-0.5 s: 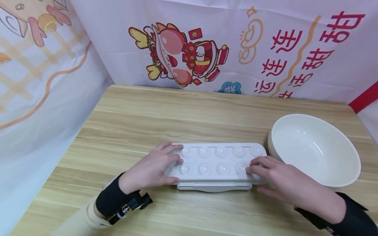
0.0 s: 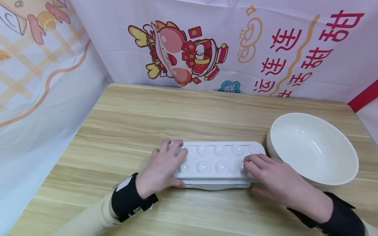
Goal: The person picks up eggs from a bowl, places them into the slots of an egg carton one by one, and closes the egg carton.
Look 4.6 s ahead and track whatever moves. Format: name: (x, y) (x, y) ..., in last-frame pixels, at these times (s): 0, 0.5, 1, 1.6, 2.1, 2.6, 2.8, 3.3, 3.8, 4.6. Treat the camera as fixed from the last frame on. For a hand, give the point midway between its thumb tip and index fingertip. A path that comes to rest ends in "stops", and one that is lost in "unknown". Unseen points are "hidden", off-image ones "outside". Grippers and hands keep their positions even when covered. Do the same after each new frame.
left hand: (183, 171) (189, 165) stops
right hand: (245, 179) (243, 178) (244, 179) (212, 172) (196, 166) (195, 165) (195, 165) (195, 164) (198, 164) (206, 166)

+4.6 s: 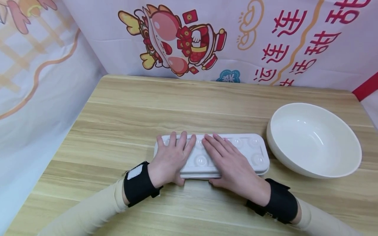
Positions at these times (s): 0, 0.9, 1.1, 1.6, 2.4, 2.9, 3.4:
right hand: (203, 161) (210, 163) (211, 163) (214, 165) (222, 167) (227, 168) (227, 169)

